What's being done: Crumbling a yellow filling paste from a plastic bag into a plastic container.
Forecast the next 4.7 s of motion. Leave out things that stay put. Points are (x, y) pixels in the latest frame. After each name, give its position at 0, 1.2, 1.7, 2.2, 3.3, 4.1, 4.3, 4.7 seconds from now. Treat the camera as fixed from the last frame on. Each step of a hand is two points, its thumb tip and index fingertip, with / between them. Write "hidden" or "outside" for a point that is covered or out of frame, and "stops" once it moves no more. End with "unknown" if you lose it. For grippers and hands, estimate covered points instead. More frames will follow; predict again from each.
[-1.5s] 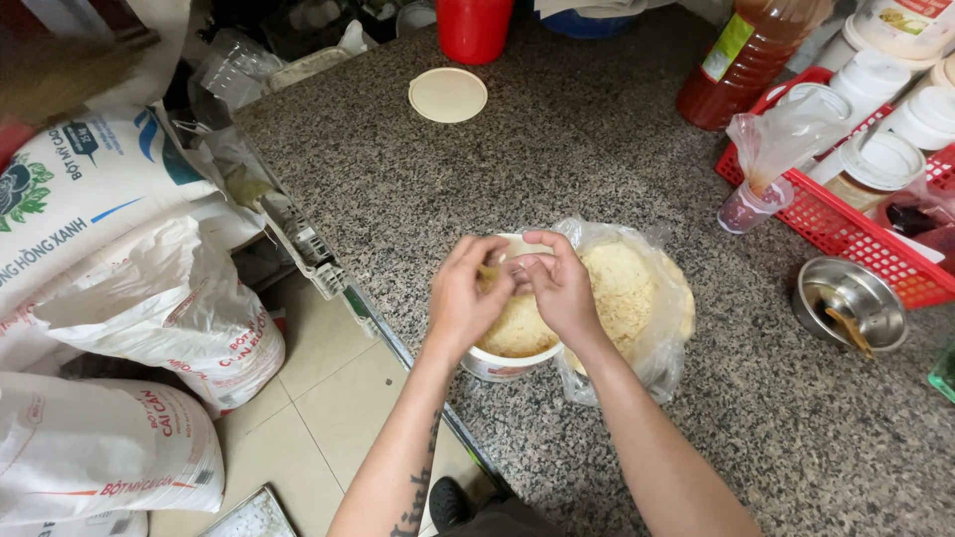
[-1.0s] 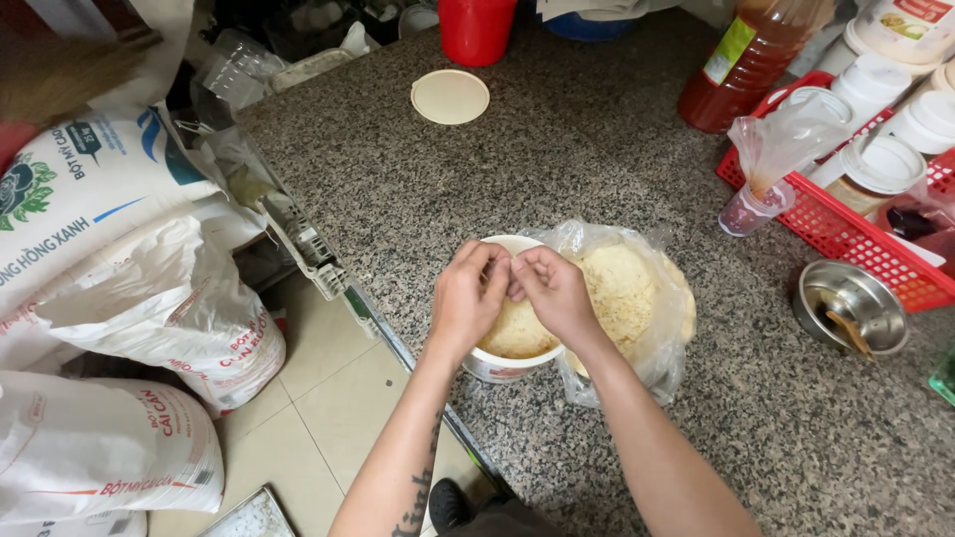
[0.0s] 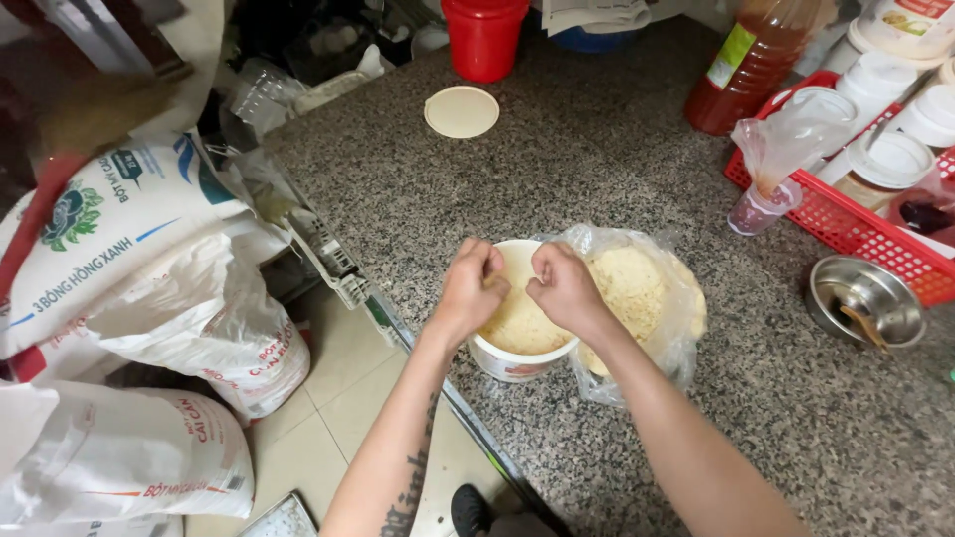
clump of yellow filling paste: hidden hidden hidden hidden (665, 296) (538, 309) (514, 298) (503, 290)
right hand: (535, 286)/(538, 275) (818, 356)/(810, 328) (747, 319)/(734, 306) (668, 330)/(665, 316) (671, 282)/(661, 279) (551, 279)/(522, 290) (530, 266)/(502, 270) (509, 273)/(496, 267)

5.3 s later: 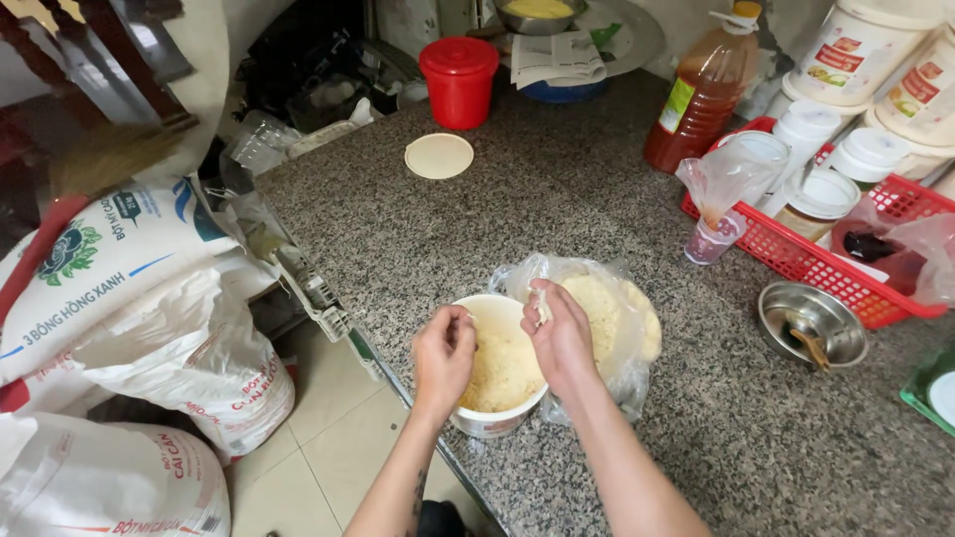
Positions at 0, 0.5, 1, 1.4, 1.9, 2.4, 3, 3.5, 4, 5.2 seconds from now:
clump of yellow filling paste: (542, 307) (506, 327) (508, 325) (510, 322) (513, 319) (504, 315) (510, 312) stops
left hand: (468, 321)/(475, 323) (489, 333)/(486, 335) (466, 324)/(472, 320) (462, 319)/(472, 323) (482, 322)/(489, 319) (484, 322)/(488, 322) (478, 316)/(486, 319) (473, 310)/(482, 312) (465, 308)/(476, 309) (483, 321)/(486, 322)
right hand: (543, 290)/(535, 281) (497, 332)/(494, 329) (534, 296)/(522, 298) (521, 299)/(511, 299) (525, 292)/(499, 300) (512, 306)/(495, 298) (517, 305)/(499, 296) (520, 301)/(500, 297) (506, 308)/(497, 309) (499, 316)/(492, 314)

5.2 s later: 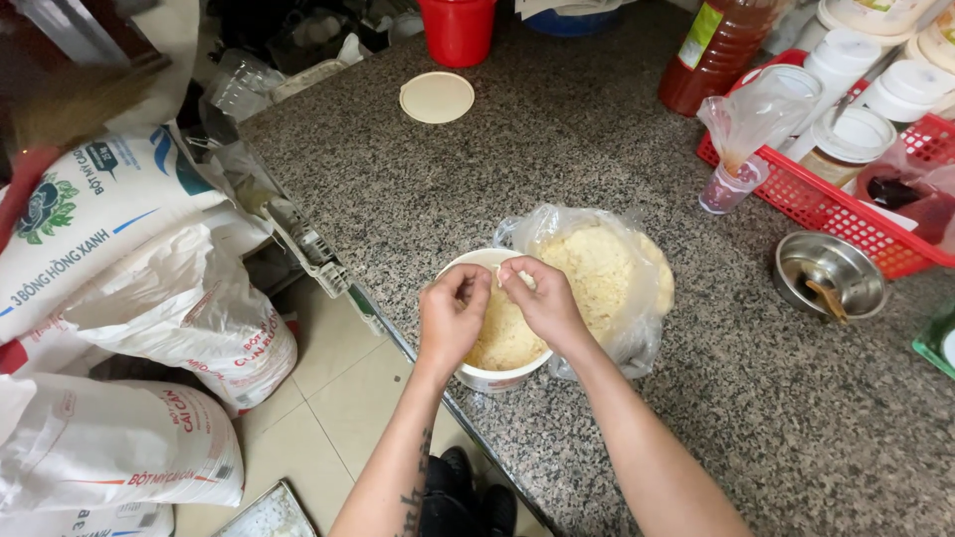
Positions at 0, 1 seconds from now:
clump of yellow filling paste: (518, 277) (544, 270)
right hand: (504, 276)/(496, 274) (530, 261)/(521, 262)

